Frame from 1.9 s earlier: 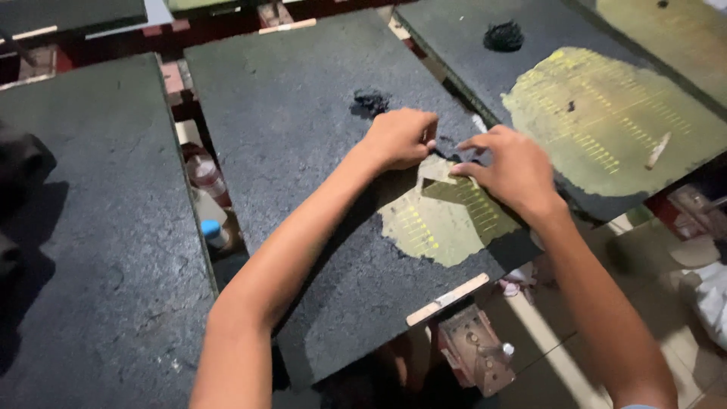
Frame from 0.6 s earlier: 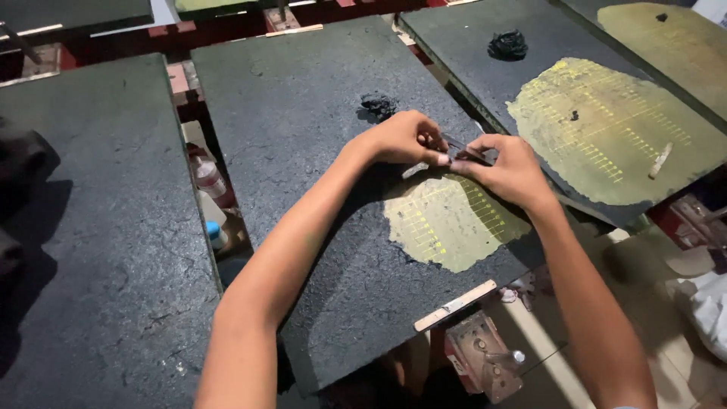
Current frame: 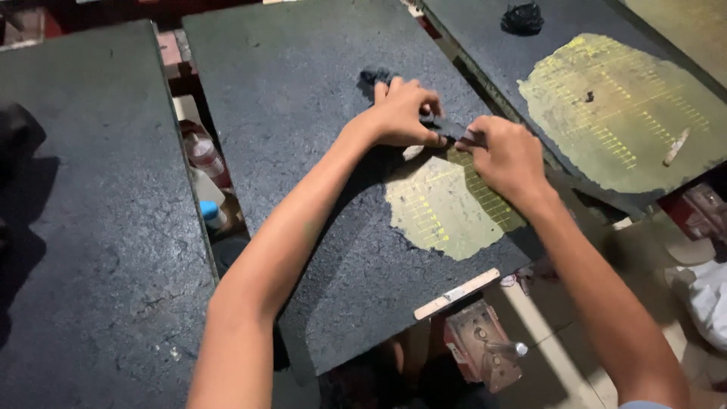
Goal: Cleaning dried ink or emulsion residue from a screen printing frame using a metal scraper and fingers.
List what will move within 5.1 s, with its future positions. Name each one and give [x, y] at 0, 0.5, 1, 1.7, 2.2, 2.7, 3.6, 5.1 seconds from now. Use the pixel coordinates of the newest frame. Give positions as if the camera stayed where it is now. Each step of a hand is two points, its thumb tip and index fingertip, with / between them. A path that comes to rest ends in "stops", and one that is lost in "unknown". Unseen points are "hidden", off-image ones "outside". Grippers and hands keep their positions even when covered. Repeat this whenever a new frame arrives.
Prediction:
long steel ruler scraper: [523, 164] [541, 166] [547, 166] [545, 164] [548, 162] [534, 161] [552, 176] [560, 173]
left hand: [448, 149]/[435, 121] [440, 144]/[440, 128] [437, 141]/[438, 133] [432, 141]/[432, 134] [436, 139]/[430, 133] [434, 132]/[420, 127] [452, 153]/[450, 135] [447, 132]/[444, 130]
right hand: [468, 145]/[472, 145] [463, 139]/[471, 132] [454, 154]/[463, 144] [472, 142]/[470, 133] [464, 139]/[473, 122] [474, 145]/[466, 133] [473, 161]/[492, 149] [482, 150]/[485, 136]

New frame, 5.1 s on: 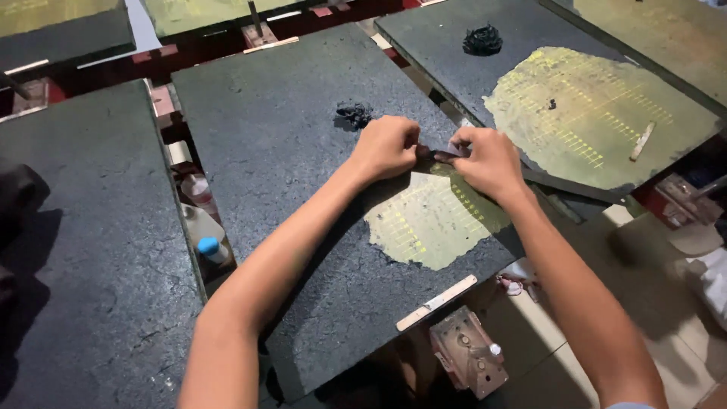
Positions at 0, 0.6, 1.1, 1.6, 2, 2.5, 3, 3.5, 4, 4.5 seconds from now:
long steel ruler scraper: [525, 176] [523, 170] [506, 165] [502, 161] [516, 154] [561, 135] [566, 132] [561, 133] [564, 132] [552, 134]
left hand: [416, 149]/[414, 148] [413, 135]/[421, 113] [400, 148]/[395, 147] [402, 143]/[391, 139] [415, 135]/[416, 128] [453, 165]/[452, 139] [455, 165]/[447, 155] [451, 167]/[450, 160] [445, 161]/[444, 155] [443, 156]/[443, 155]
right hand: [451, 163]/[452, 149] [457, 148]/[448, 137] [440, 161]/[440, 150] [450, 152]/[442, 141] [443, 156]/[446, 141] [472, 115]/[497, 105] [484, 104]/[505, 109] [485, 104]/[501, 109] [475, 104]/[501, 105] [467, 118]/[492, 96]

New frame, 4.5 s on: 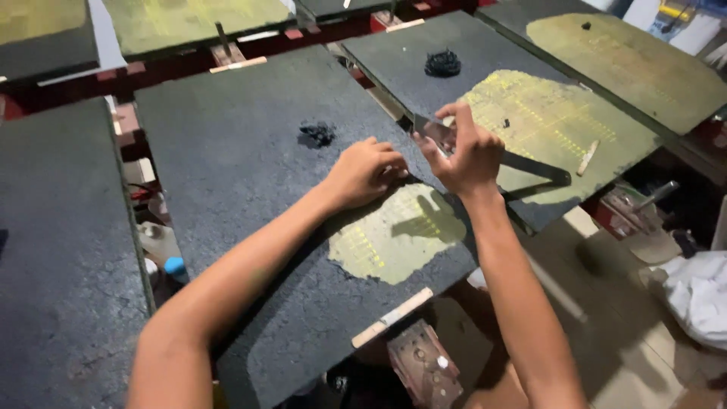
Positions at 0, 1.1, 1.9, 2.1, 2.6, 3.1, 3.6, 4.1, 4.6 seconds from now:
long steel ruler scraper: [495, 153] [487, 163] [492, 239] [508, 244] [508, 242] [501, 241] [507, 260] [482, 235] [474, 249]
left hand: [400, 175]/[400, 174] [414, 187]/[414, 177] [409, 171]/[411, 170] [411, 170]/[410, 169] [412, 169]/[412, 166] [407, 154]/[416, 144] [394, 182]/[393, 168] [389, 162]/[379, 162] [386, 158]/[381, 160]
right hand: [418, 138]/[440, 119] [433, 147]/[431, 130] [423, 195]/[416, 193] [451, 201]/[438, 193] [452, 196]/[434, 189] [443, 194]/[428, 186] [429, 212]/[419, 202] [408, 194]/[398, 189] [407, 192]/[388, 186]

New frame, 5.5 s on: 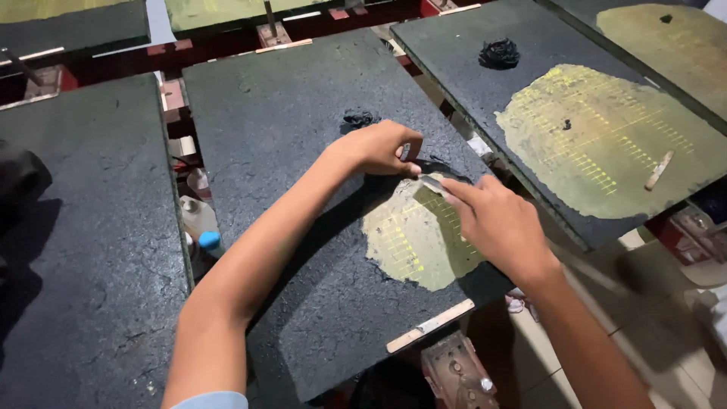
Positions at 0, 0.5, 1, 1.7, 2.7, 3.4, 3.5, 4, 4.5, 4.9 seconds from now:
long steel ruler scraper: [537, 259] [526, 229] [520, 246] [537, 251] [530, 249] [525, 225] [531, 216] [518, 195] [517, 189] [510, 203]
left hand: [420, 176]/[409, 162] [413, 161]/[403, 155] [420, 159]/[406, 149] [403, 186]/[379, 173] [394, 187]/[382, 168] [385, 161]/[369, 163] [385, 159]/[370, 164] [401, 175]/[385, 161] [390, 164]/[387, 162] [390, 161]/[378, 161]
right hand: [457, 195]/[445, 183] [447, 193]/[428, 182] [444, 194]/[422, 180] [459, 194]/[458, 179] [444, 202]/[433, 183] [427, 214]/[420, 200] [426, 208]/[417, 196] [419, 162]/[415, 160] [429, 167]/[422, 162] [414, 193]/[408, 186]

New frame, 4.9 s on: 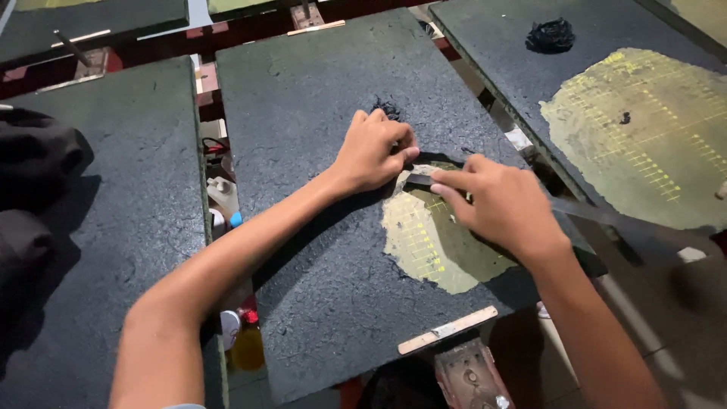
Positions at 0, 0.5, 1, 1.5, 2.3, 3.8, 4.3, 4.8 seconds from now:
long steel ruler scraper: [550, 207] [540, 220] [543, 216] [549, 218] [553, 217] [535, 179] [530, 177] [569, 200]
left hand: [418, 153]/[406, 152] [416, 154]/[411, 149] [413, 152]/[411, 153] [412, 151]/[411, 150] [415, 151]/[411, 149] [408, 145]/[401, 144] stops
right hand: [441, 189]/[435, 181] [434, 184]/[426, 173] [434, 183]/[425, 171] [429, 186]/[425, 178] [449, 182]/[443, 176] [423, 185]/[413, 174] [419, 183]/[408, 173] [483, 178]/[478, 167]

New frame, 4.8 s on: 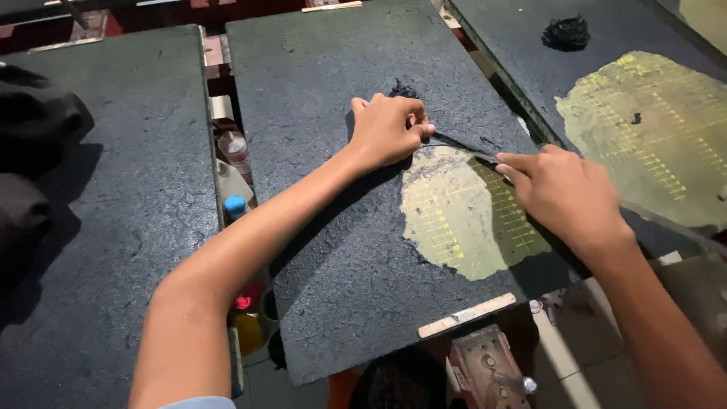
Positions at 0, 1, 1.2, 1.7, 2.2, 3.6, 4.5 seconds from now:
long steel ruler scraper: [591, 194] [598, 171] [592, 181] [599, 179] [628, 176] [599, 249] [587, 244]
left hand: [431, 128]/[422, 133] [454, 144]/[450, 138] [452, 137]/[443, 137] [456, 136]/[441, 137] [489, 154]/[484, 141] [472, 145]/[457, 135] [473, 130]/[467, 125]
right hand: [506, 169]/[499, 159] [496, 162]/[506, 154] [507, 157]/[514, 151] [501, 150]/[509, 137] [564, 124]/[575, 107] [503, 196]/[503, 178] [512, 178]/[494, 170]

